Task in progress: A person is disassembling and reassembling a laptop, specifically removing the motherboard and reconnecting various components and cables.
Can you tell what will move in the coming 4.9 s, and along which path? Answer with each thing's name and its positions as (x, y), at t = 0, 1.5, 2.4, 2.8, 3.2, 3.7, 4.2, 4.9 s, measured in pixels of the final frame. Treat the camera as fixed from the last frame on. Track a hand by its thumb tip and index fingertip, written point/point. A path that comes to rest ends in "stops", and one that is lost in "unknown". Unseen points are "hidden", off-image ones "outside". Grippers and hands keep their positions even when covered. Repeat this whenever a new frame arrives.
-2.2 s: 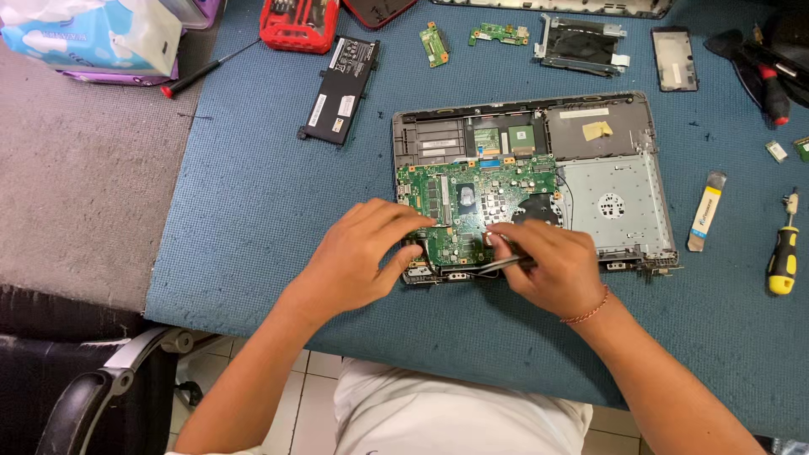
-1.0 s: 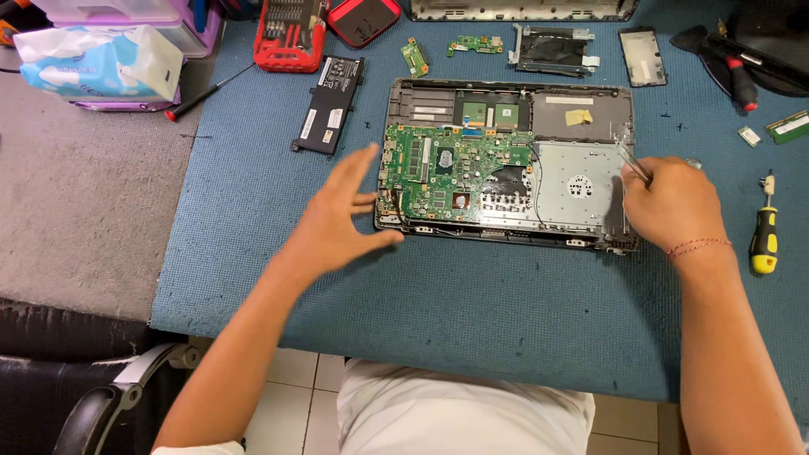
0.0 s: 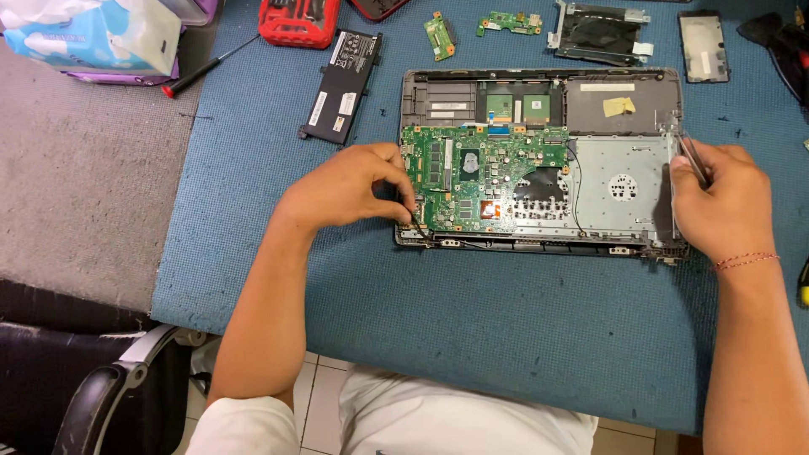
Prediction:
metal tweezers: (693, 161) (718, 161) (734, 179) stops
long black hinge cover: hidden hidden outside outside outside (653, 165) (768, 113) (760, 115)
left hand: (411, 224)/(411, 210) (418, 202)/(433, 180) (419, 142)/(406, 97) (400, 105)/(396, 85) (401, 102)/(395, 83) (409, 130)/(396, 98) (389, 129)/(392, 103) (405, 133)/(394, 109)
right hand: (681, 163)/(678, 148) (723, 173)/(724, 151) outside outside outside (650, 207)/(679, 206) (692, 184)/(708, 189) (697, 197)/(719, 200)

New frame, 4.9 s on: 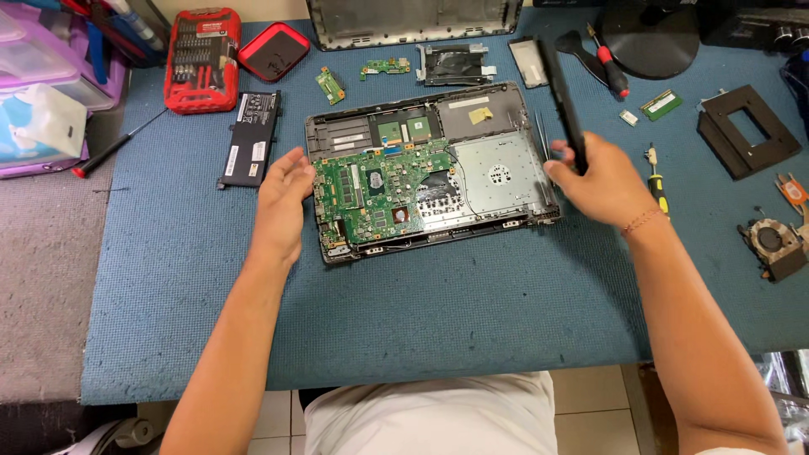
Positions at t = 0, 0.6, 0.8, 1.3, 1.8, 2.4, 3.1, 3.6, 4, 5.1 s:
laptop base with green motherboard: (430, 172) (432, 145) (426, 134) (427, 116) (429, 115) (444, 108) (416, 123) stops
long black hinge cover: (564, 104) (603, 83) (609, 82) (610, 76) (629, 82) (644, 89) (597, 73) (497, 175) (495, 171) (477, 182)
left hand: (311, 168)/(299, 151) (299, 166)/(271, 139) (293, 160)/(264, 130) (279, 149)/(251, 119) (285, 142)/(268, 115) (288, 106)/(270, 75) (282, 118)/(275, 98) (280, 121)/(273, 100) (283, 121)/(274, 100) (287, 128)/(280, 109)
right hand: (550, 172)/(566, 171) (553, 143)/(577, 128) (552, 137)/(580, 121) (553, 129)/(588, 110) (565, 133)/(604, 117) (572, 142)/(618, 127) (548, 144)/(574, 139) (517, 209)/(536, 216) (513, 204)/(526, 203) (504, 208)/(502, 184)

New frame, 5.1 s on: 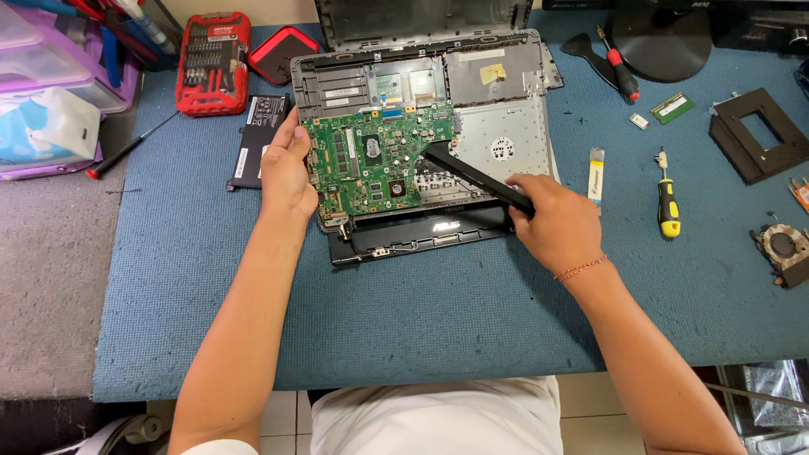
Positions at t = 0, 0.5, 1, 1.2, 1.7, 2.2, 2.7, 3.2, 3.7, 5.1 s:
laptop base with green motherboard: (425, 129) (428, 127) (426, 128) (428, 127) (424, 124) (425, 124) (427, 125) (414, 130) (406, 116) (131, 289)
long black hinge cover: (488, 185) (475, 184) (474, 179) (468, 181) (490, 167) (474, 172) (466, 166) (588, 137) (649, 125) (605, 143)
left hand: (299, 131)/(292, 111) (301, 129)/(295, 111) (298, 130)/(292, 111) (301, 131)/(295, 112) (299, 131)/(291, 113) (299, 132)/(292, 114) (303, 132)/(296, 113) (290, 132)/(280, 113) (286, 119)/(260, 83) outside
right hand: (515, 211)/(513, 187) (506, 203)/(502, 188) (508, 208)/(501, 191) (503, 209)/(499, 191) (513, 198)/(514, 183) (507, 200)/(507, 187) (493, 200)/(491, 190) (582, 181)/(587, 181) (630, 159)/(615, 174) (573, 179)/(598, 185)

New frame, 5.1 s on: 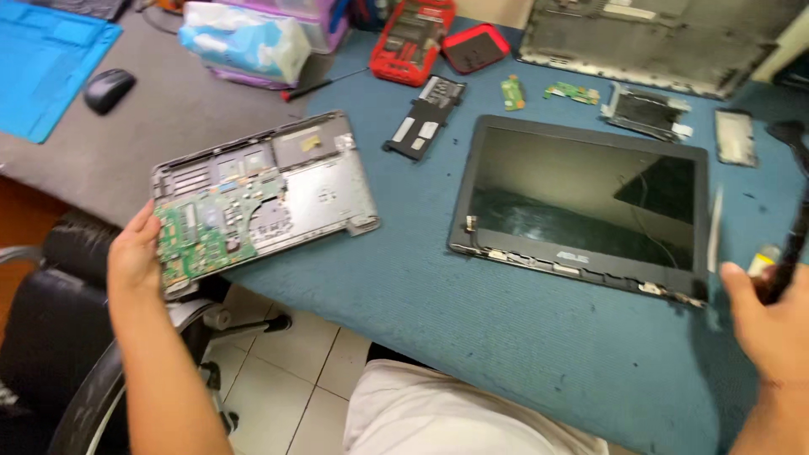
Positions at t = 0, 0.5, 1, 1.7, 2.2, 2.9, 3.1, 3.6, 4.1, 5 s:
laptop base with green motherboard: (263, 202) (266, 194) (271, 183) stops
long black hinge cover: (791, 246) (770, 237) (776, 217) (607, 222) (684, 169) (576, 240) (565, 248) (568, 246) (568, 257) (572, 243)
ASUS laptop screen panel: (584, 205) (584, 205) (584, 205) (584, 205) (581, 197) (587, 186) stops
right hand: (731, 270)/(758, 289) (717, 284)/(738, 289) (744, 263)/(762, 277) (684, 254)/(686, 232) (723, 226)/(722, 234) (646, 250)/(653, 243) (631, 260)/(639, 251) (640, 262)/(647, 255) (624, 278)/(634, 267) (639, 278)/(639, 264)

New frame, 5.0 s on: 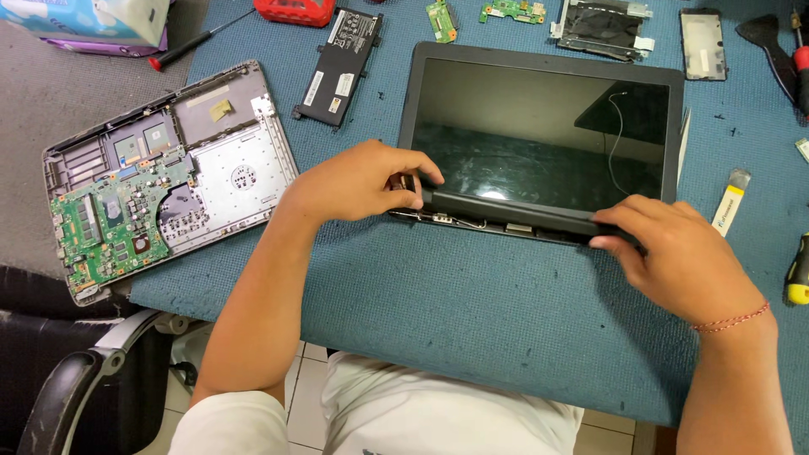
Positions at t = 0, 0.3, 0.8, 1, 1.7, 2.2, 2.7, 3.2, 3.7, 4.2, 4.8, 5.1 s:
long black hinge cover: (525, 215) (560, 180) (553, 180) (549, 178) (540, 178) (590, 132) (663, 130) (738, 131) (659, 122) (658, 124) (760, 126) (742, 126)
left hand: (419, 206)/(439, 188) (415, 202)/(438, 187) (414, 202)/(439, 199) (405, 194)/(444, 205) (410, 205)/(427, 205) (428, 193)/(442, 187) (464, 219)/(469, 196) (488, 226)/(495, 205) (610, 262)/(615, 237) (612, 250)/(622, 242) (610, 247)/(638, 244) (599, 245)/(640, 243)
right hand: (600, 241)/(600, 224) (613, 230)/(623, 207) (609, 226)/(616, 204) (604, 227)/(612, 203) (592, 227)/(602, 203) (637, 206)/(654, 188) (650, 231)/(677, 217) (666, 240)/(708, 225) (654, 235)/(682, 215) (662, 241)/(692, 225) (699, 198)/(753, 220) (697, 201)/(742, 223)

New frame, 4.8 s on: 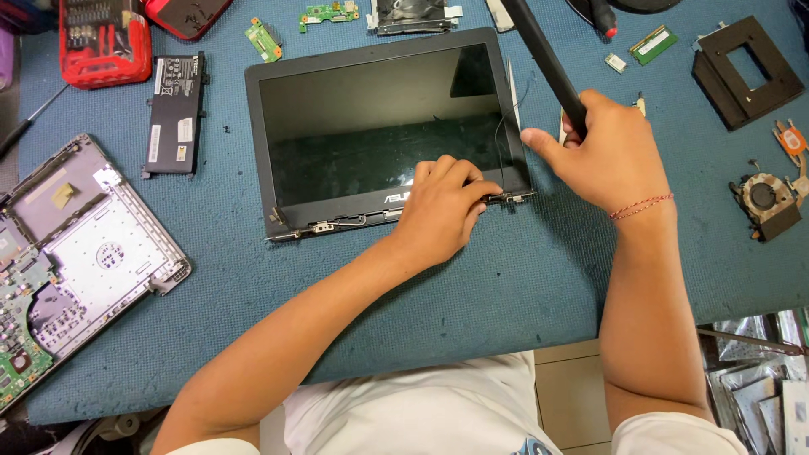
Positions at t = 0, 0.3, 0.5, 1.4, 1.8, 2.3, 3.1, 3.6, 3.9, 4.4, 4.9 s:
long black hinge cover: (546, 61) (533, 64) (535, 63) (522, 53) (444, 203) (507, 110) (419, 216) (396, 215) (374, 220) (395, 216) (393, 217)
left hand: (479, 203)/(499, 192) (470, 204)/(501, 191) (468, 185)/(502, 178) (498, 184)/(496, 184) (510, 178)/(492, 151) (489, 169)/(484, 141) (498, 168)/(499, 132) (343, 127)/(348, 112) (314, 243)/(315, 212) (326, 232)/(318, 221) (312, 237)/(321, 226)
right hand: (528, 136)/(573, 142) (527, 140)/(566, 147) (552, 110)/(556, 116) (567, 102)/(562, 99) (501, 196)/(494, 175) (485, 193)/(491, 168) (467, 215)/(468, 200) (463, 210)/(455, 196) (460, 212)/(450, 198) (468, 210)/(465, 197) (486, 200)/(473, 199)

